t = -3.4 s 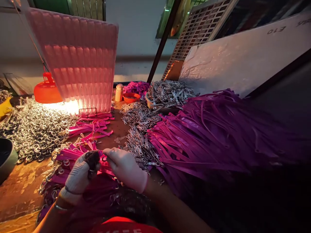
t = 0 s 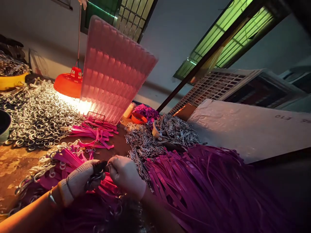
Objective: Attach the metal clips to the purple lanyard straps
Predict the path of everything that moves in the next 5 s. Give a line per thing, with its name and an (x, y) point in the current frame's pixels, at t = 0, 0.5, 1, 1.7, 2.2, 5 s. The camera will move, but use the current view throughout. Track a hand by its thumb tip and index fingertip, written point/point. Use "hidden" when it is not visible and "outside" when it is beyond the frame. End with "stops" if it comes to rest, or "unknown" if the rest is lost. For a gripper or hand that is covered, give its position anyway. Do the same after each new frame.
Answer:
bunch of metal clips: (96, 179) (91, 164) (87, 168) (77, 174) (83, 171) (97, 162)
purple lanyard strap: hidden hidden (88, 130) (94, 178) (81, 197) hidden
flat metal link with clip: (107, 167) (104, 148) hidden hidden hidden hidden
left hand: (104, 165)/(104, 169) (98, 158)/(100, 155) (95, 156)/(97, 152) (85, 158)/(82, 159) (96, 162)/(91, 163) (103, 156)/(109, 152)
right hand: (111, 165)/(109, 167) (107, 147)/(107, 154) (98, 123)/(96, 130) (105, 217)/(103, 227) outside (136, 150)/(139, 152)

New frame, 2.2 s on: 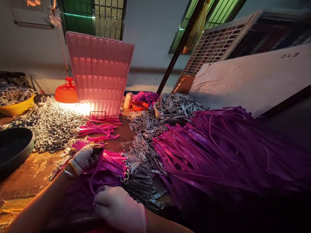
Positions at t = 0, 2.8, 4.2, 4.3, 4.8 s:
bunch of metal clips: (93, 157) (103, 149) (101, 169) (100, 168) (94, 166)
flat metal link with clip: hidden hidden (110, 150) (109, 150) (103, 151)
left hand: (102, 148)/(98, 150) (107, 144)/(112, 139) (107, 157)/(109, 157) (106, 156)/(108, 155) (100, 154)/(104, 150)
right hand: (95, 209)/(95, 213) (140, 135)/(143, 137) (110, 151)/(107, 145) (110, 149)/(108, 145) (102, 150)/(103, 146)

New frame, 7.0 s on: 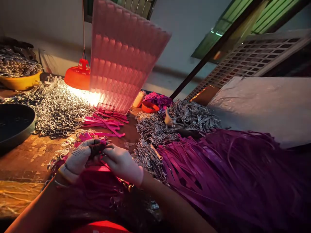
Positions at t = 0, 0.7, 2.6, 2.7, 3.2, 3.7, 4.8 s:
bunch of metal clips: (95, 155) (105, 169) (101, 158) (104, 157) (108, 167) hidden (108, 170)
purple lanyard strap: (101, 144) (111, 151) hidden hidden hidden hidden hidden
flat metal link with clip: hidden hidden hidden hidden hidden (114, 163) (127, 154)
left hand: (103, 147)/(106, 143) (113, 160)/(110, 165) (109, 145)/(111, 151) (112, 145)/(115, 151) (116, 156)/(120, 154) unknown
right hand: (103, 157)/(102, 160) (120, 162)/(117, 157) (153, 140)/(155, 143) (153, 141)/(154, 143) (149, 144)/(151, 144) (120, 170)/(114, 163) (125, 151)/(124, 148)

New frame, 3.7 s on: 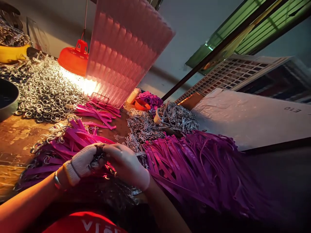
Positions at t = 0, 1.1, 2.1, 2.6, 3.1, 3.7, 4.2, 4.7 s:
bunch of metal clips: hidden (97, 156) (105, 138) (106, 139) (107, 139) hidden hidden (81, 137)
purple lanyard strap: hidden hidden hidden (94, 121) (113, 142) (103, 135) (101, 141) hidden
flat metal link with clip: (104, 150) (117, 143) (115, 133) (131, 133) (117, 136) hidden hidden hidden
right hand: (109, 157)/(104, 150) (116, 140)/(115, 137) (116, 134)/(118, 141) (133, 134)/(129, 134) (120, 139)/(116, 135) (113, 151)/(115, 145) (106, 154)/(109, 152) (136, 151)/(133, 148)

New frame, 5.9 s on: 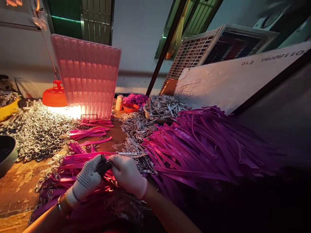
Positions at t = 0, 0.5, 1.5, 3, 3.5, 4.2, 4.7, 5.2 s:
bunch of metal clips: (101, 172) hidden hidden hidden hidden (94, 148) (95, 151) (96, 154)
purple lanyard strap: (99, 142) (99, 138) (101, 162) hidden hidden hidden hidden hidden
flat metal link with clip: (111, 161) (124, 147) (107, 152) hidden hidden hidden hidden hidden
flat metal link with clip: hidden hidden hidden hidden hidden (120, 151) (130, 146) (125, 147)
left hand: (110, 164)/(106, 168) (114, 136)/(112, 139) (104, 156)/(105, 157) unknown
right hand: (110, 163)/(108, 165) (125, 148)/(122, 153) (109, 153)/(107, 152) (109, 168)/(117, 160) (110, 169)/(112, 157) (131, 152)/(128, 150) (139, 148)/(137, 149) (134, 146)/(131, 146)

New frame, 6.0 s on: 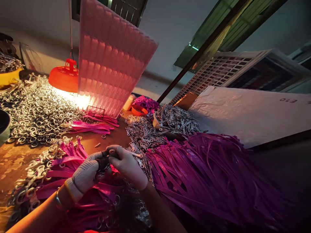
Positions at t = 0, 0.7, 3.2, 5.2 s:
purple lanyard strap: hidden hidden (97, 124) (91, 192)
flat metal link with clip: (109, 154) (113, 151) (111, 153) (120, 173)
left hand: (110, 164)/(114, 157) (108, 158)/(110, 156) (121, 127)/(119, 127) (63, 148)/(72, 141)
right hand: (111, 159)/(106, 151) (111, 155)/(110, 148) (113, 155)/(111, 153) (118, 158)/(121, 160)

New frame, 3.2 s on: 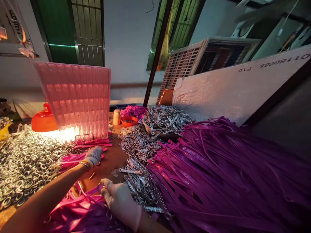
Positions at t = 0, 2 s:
purple lanyard strap: (83, 157) outside
flat metal link with clip: (101, 188) (115, 211)
left hand: (108, 151)/(106, 153) (41, 202)/(53, 189)
right hand: (103, 189)/(102, 187) (108, 192)/(115, 192)

